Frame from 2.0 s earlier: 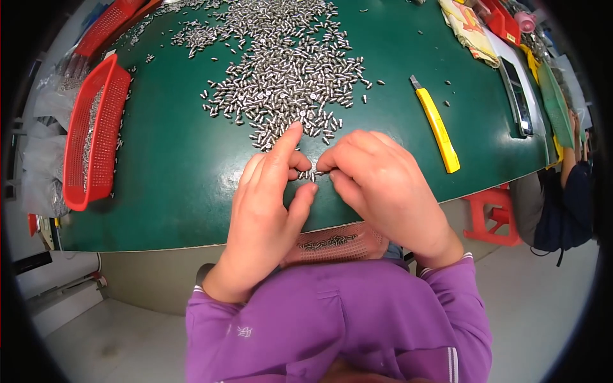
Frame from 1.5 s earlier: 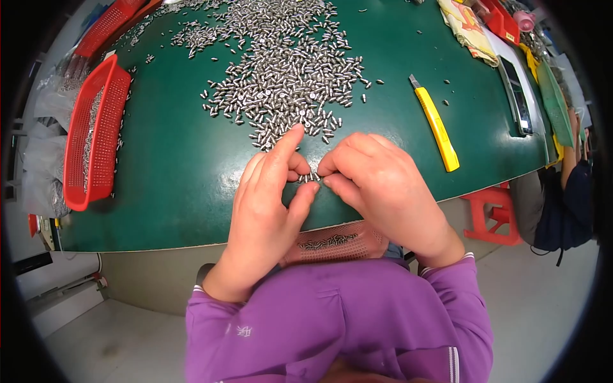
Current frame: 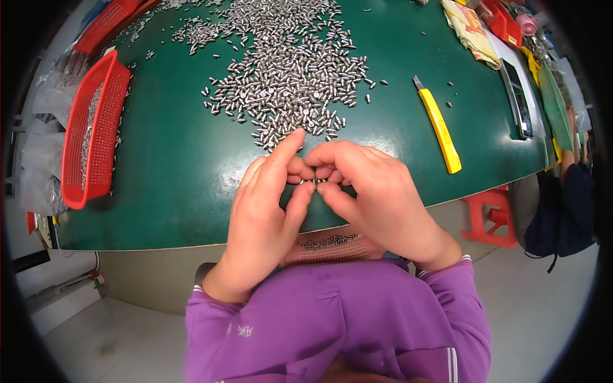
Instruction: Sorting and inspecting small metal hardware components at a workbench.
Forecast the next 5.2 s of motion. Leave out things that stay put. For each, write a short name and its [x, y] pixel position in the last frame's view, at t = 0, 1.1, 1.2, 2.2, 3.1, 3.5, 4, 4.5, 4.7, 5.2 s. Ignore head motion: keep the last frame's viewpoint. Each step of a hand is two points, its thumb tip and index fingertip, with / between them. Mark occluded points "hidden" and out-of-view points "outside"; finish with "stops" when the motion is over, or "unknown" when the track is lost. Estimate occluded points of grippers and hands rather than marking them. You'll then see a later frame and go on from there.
small bunch of silver metal pins: hidden hidden hidden hidden hidden hidden hidden [313, 150] [308, 170] [313, 186]
left hand: [306, 187]/[303, 131] [297, 192]/[302, 140] [296, 192]/[301, 140] [296, 198]/[301, 140] [298, 200]/[291, 137] [297, 199]/[294, 134] [291, 196]/[284, 125] [296, 163]/[297, 108] [297, 180]/[297, 122] [302, 199]/[301, 130]
right hand: [327, 185]/[319, 166] [325, 191]/[312, 163] [324, 190]/[311, 164] [322, 189]/[311, 165] [320, 192]/[311, 162] [320, 193]/[310, 160] [351, 174]/[351, 154] [332, 153]/[333, 147] [339, 168]/[338, 162] [335, 191]/[331, 179]

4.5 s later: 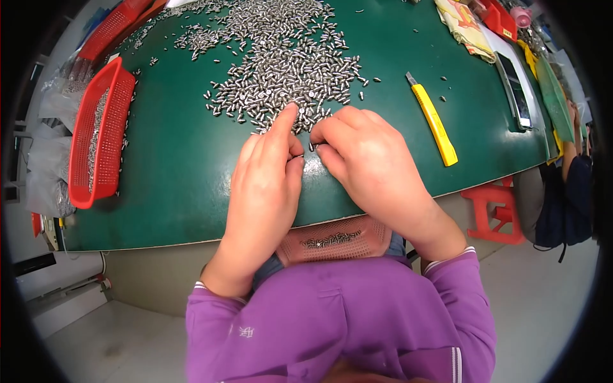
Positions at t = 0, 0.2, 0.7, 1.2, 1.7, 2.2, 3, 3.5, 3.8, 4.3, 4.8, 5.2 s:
small bunch of silver metal pins: [309, 146] [305, 166] [310, 182] [311, 186] [310, 184] [310, 186] [315, 190] [308, 189] [308, 190] [311, 198] hidden hidden
left hand: [294, 161]/[292, 107] [295, 177]/[292, 121] [301, 195]/[297, 128] [297, 196]/[296, 129] [291, 187]/[295, 129] [291, 193]/[281, 126] [299, 199]/[290, 136] [296, 198]/[283, 130] [298, 196]/[277, 136] [303, 206]/[287, 145] [264, 161]/[263, 108] [291, 186]/[289, 129]
right hand: [328, 149]/[329, 143] [335, 163]/[333, 158] [331, 185]/[326, 173] [329, 192]/[328, 180] [325, 191]/[326, 177] [326, 192]/[325, 177] [326, 191]/[327, 183] [326, 192]/[326, 184] [325, 194]/[324, 182] [325, 201]/[328, 190] [313, 187]/[312, 178] [318, 187]/[320, 179]

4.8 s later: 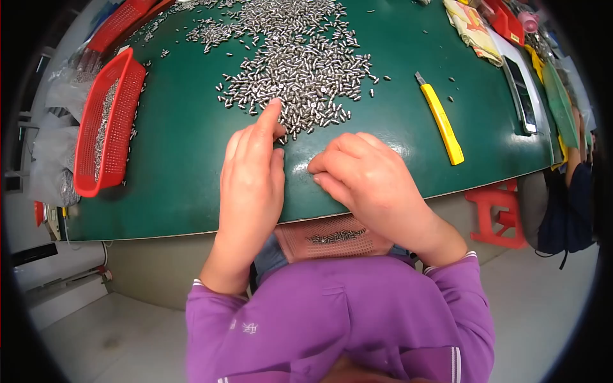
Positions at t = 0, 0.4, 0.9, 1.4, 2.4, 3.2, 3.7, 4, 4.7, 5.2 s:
small bunch of silver metal pins: hidden [307, 172] [306, 175] [304, 182] [309, 186] hidden hidden hidden hidden hidden
left hand: [274, 154]/[275, 100] [300, 179]/[300, 122] [298, 180]/[292, 121] [297, 192]/[284, 128] [299, 193]/[285, 131] [291, 160]/[275, 100] [298, 155]/[297, 103] [296, 157]/[294, 111] [285, 163]/[272, 105] [285, 163]/[267, 108]
right hand: [322, 180]/[321, 171] [327, 180]/[329, 172] [323, 180]/[326, 173] [321, 185]/[321, 177] [322, 193]/[323, 180] [332, 176]/[327, 158] [323, 144]/[326, 141] [321, 143]/[322, 137] [316, 157]/[316, 147] [314, 158]/[313, 147]

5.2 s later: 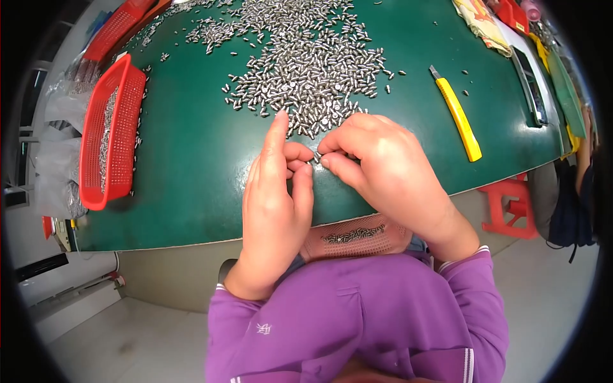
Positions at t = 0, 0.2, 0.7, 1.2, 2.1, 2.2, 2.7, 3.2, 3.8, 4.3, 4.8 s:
small bunch of silver metal pins: hidden hidden hidden hidden hidden [333, 133] [333, 161] [336, 165] [335, 171] [333, 171] [330, 174]
left hand: [300, 166]/[279, 109] [304, 166]/[283, 111] [307, 173]/[294, 115] [304, 176]/[282, 107] [314, 154]/[303, 93] [317, 156]/[307, 96] [322, 172]/[316, 109] [325, 174]/[328, 117] [320, 176]/[324, 121] [317, 178]/[317, 116] [321, 184]/[307, 116]
right hand: [331, 159]/[330, 148] [328, 159]/[332, 151] [333, 169]/[335, 158] [333, 173]/[337, 159] [367, 134]/[363, 114] [364, 137]/[359, 119] [358, 164]/[353, 152] [360, 166]/[362, 158] [351, 177]/[354, 168] [354, 175]/[356, 168] [350, 179]/[350, 170]

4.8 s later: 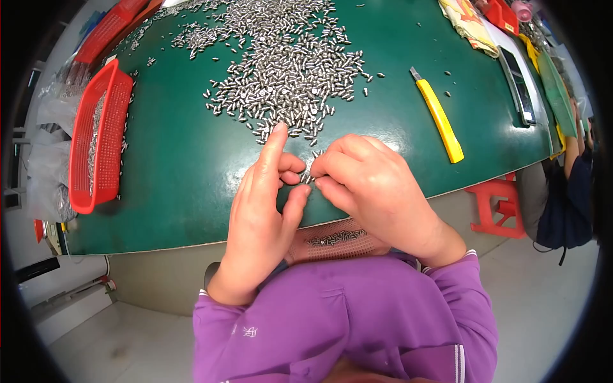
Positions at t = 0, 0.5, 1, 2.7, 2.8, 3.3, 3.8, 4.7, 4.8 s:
small bunch of silver metal pins: [306, 177] [305, 180] [307, 178] [310, 184] [310, 185] [326, 228] hidden hidden hidden
left hand: [299, 188]/[282, 120] [296, 190]/[285, 125] [299, 190]/[283, 128] [302, 191]/[305, 137] [302, 191]/[307, 139] [306, 225]/[318, 165] [307, 163]/[306, 99] [301, 173]/[308, 114] [301, 174]/[305, 115]
right hand: [327, 182]/[326, 173] [324, 184]/[326, 176] [325, 183]/[323, 174] [329, 188]/[338, 179] [329, 189]/[339, 183] [346, 214]/[347, 203] [331, 159]/[329, 147] [335, 167]/[343, 159] [333, 168]/[341, 160]

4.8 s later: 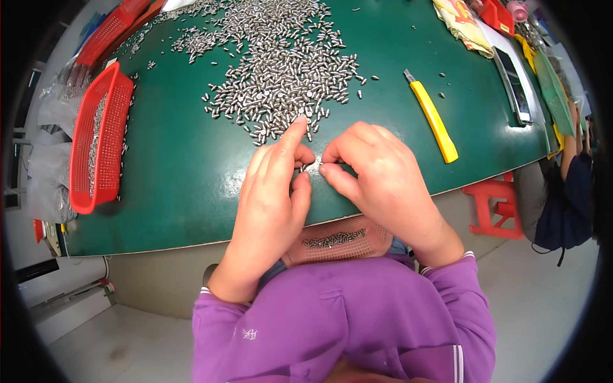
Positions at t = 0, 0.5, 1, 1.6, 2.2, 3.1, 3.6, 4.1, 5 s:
small bunch of silver metal pins: [308, 167] [305, 174] [299, 175] [304, 177] [303, 176] [307, 183] hidden hidden hidden
left hand: [299, 175]/[303, 117] [290, 182]/[291, 120] [292, 182]/[284, 121] [290, 183]/[285, 125] [290, 181]/[285, 123] [297, 188]/[289, 125] [297, 201]/[292, 134] [298, 165]/[293, 104] [295, 172]/[291, 115]
right hand: [330, 169]/[338, 161] [321, 176]/[327, 166] [314, 186]/[317, 174] [320, 187]/[328, 178] [320, 177]/[328, 172] [322, 185]/[329, 180] [343, 184]/[335, 170] [325, 153]/[325, 144] [321, 170]/[327, 162]

